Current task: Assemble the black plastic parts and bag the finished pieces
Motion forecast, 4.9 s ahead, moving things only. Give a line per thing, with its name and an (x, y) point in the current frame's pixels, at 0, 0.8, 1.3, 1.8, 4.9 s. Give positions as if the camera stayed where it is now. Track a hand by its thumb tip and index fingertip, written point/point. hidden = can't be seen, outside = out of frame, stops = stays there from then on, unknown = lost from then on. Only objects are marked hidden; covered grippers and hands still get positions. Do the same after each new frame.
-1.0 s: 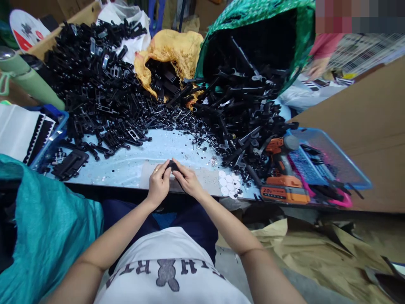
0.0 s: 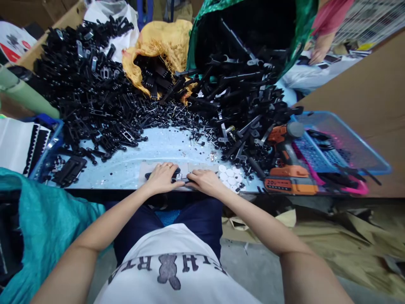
left hand: (182, 183)/(179, 170) (178, 186)/(175, 170) (184, 181)/(181, 169) (184, 141)/(186, 141) unknown
right hand: (186, 185)/(190, 180) (184, 182)/(188, 179) (188, 181)/(192, 177) (201, 152)/(199, 148) (192, 178)/(195, 179)

